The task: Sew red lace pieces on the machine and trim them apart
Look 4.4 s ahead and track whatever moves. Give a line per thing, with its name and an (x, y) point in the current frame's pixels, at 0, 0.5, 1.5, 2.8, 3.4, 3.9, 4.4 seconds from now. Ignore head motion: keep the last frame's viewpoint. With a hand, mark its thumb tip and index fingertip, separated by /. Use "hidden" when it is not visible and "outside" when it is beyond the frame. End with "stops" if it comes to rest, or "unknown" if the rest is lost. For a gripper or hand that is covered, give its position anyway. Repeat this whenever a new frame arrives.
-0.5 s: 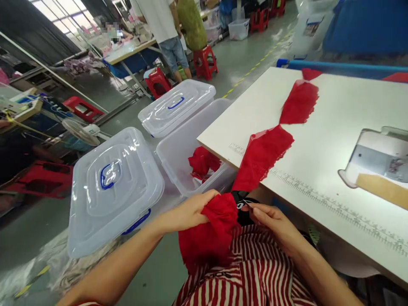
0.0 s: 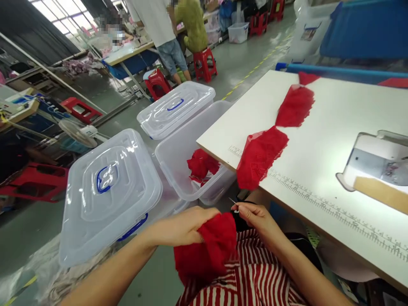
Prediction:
small metal thread snips: (235, 207) (240, 238) (234, 207) (239, 210) (239, 214) (235, 219) (242, 224)
bunch of red lace pieces: (209, 247) (268, 165) (216, 245) (219, 236) (218, 237) (216, 243) (284, 166)
chain of sewn red lace pieces: (279, 128) (298, 103) (271, 128) (285, 136) (288, 133) (288, 133) (328, 97)
left hand: (212, 234)/(210, 232) (273, 143)/(273, 141) (223, 227)/(217, 235) (217, 229)/(226, 213) (215, 229)/(226, 219) (215, 237)/(226, 226) (285, 136)/(281, 136)
right hand: (238, 206)/(231, 212) (244, 244)/(239, 247) (235, 203)/(226, 209) (243, 215)/(231, 212) (242, 215)/(232, 215) (238, 221)/(228, 221) (242, 227)/(240, 239)

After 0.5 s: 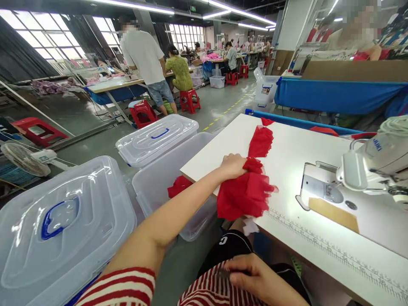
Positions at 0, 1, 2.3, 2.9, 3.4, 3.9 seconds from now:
small metal thread snips: (224, 274) (217, 238) (222, 241) (223, 245) (218, 251) (226, 257)
bunch of red lace pieces: (245, 192) (200, 284) (203, 275) (201, 277) (199, 284) (256, 192)
chain of sewn red lace pieces: (261, 143) (243, 162) (254, 168) (257, 165) (257, 165) (278, 141)
left hand: (248, 172)/(248, 171) (207, 261)/(201, 271) (200, 267)/(209, 246) (198, 268)/(210, 253) (198, 277)/(210, 261) (254, 168)/(252, 167)
right hand: (228, 278)/(224, 287) (218, 233)/(210, 242) (226, 245)/(215, 245) (225, 245)/(216, 248) (222, 253)/(212, 255) (225, 259)/(225, 276)

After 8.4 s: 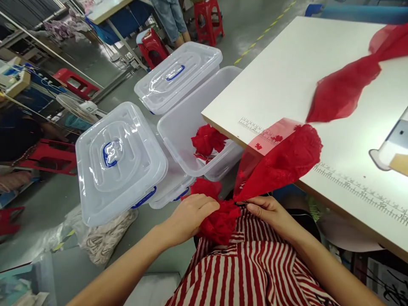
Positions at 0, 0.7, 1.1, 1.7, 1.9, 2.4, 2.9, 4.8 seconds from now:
small metal thread snips: (242, 204) (249, 195) (250, 196) (253, 198) (248, 196) (248, 197) (256, 198) (266, 206)
bunch of red lace pieces: (217, 216) (226, 227) (300, 173) (228, 226) (230, 226) (231, 224) (299, 161) (308, 159)
chain of sewn red lace pieces: (308, 122) (327, 112) (354, 84) (329, 114) (327, 114) (326, 114) (393, 74) (389, 76)
left hand: (200, 213)/(218, 212) (214, 215)/(232, 204) (309, 148)/(305, 137) (214, 216)/(227, 219) (215, 220)/(229, 222) (215, 221)/(224, 223) (324, 128)/(332, 119) (342, 130)/(338, 124)
right hand: (246, 206)/(235, 202) (252, 196)/(243, 199) unknown

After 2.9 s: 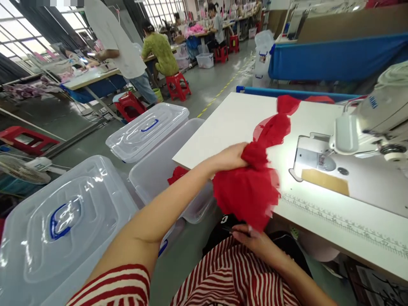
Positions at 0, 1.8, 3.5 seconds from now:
bunch of red lace pieces: (247, 189) (255, 185) (253, 184)
left hand: (253, 163)/(257, 157) (266, 161)/(264, 157) (258, 160)/(266, 157)
right hand: (231, 229)/(229, 231) (240, 241)/(232, 244) (238, 233)/(233, 240)

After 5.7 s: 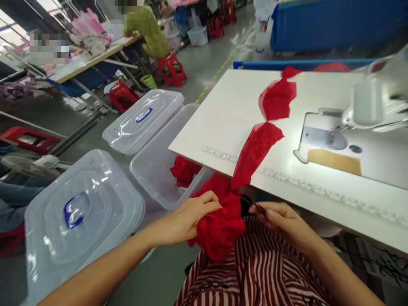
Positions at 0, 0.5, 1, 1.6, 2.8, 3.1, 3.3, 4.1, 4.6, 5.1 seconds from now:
small metal thread snips: (258, 208) (224, 211) (232, 210) (242, 210) (226, 218) (226, 216) (226, 215) (225, 210) (233, 219) (241, 231)
bunch of red lace pieces: (218, 221) (209, 247) (255, 174) (211, 236) (210, 256) (223, 218) (245, 176) (206, 253) (213, 246) (253, 162)
chain of sewn red lace pieces: (269, 122) (254, 134) (271, 105) (262, 128) (256, 134) (256, 134) (272, 107) (251, 132) (260, 120) (269, 92)
left hand: (210, 221)/(221, 222) (198, 248)/(213, 244) (259, 147)/(264, 138) (208, 236)/(210, 228) (206, 262)/(210, 248) (234, 191)/(241, 172) (247, 151)/(247, 146) (204, 253)/(203, 245) (216, 238)/(222, 224) (259, 146)/(257, 135)
right hand: (268, 216)/(250, 216) (227, 213)/(220, 213) unknown

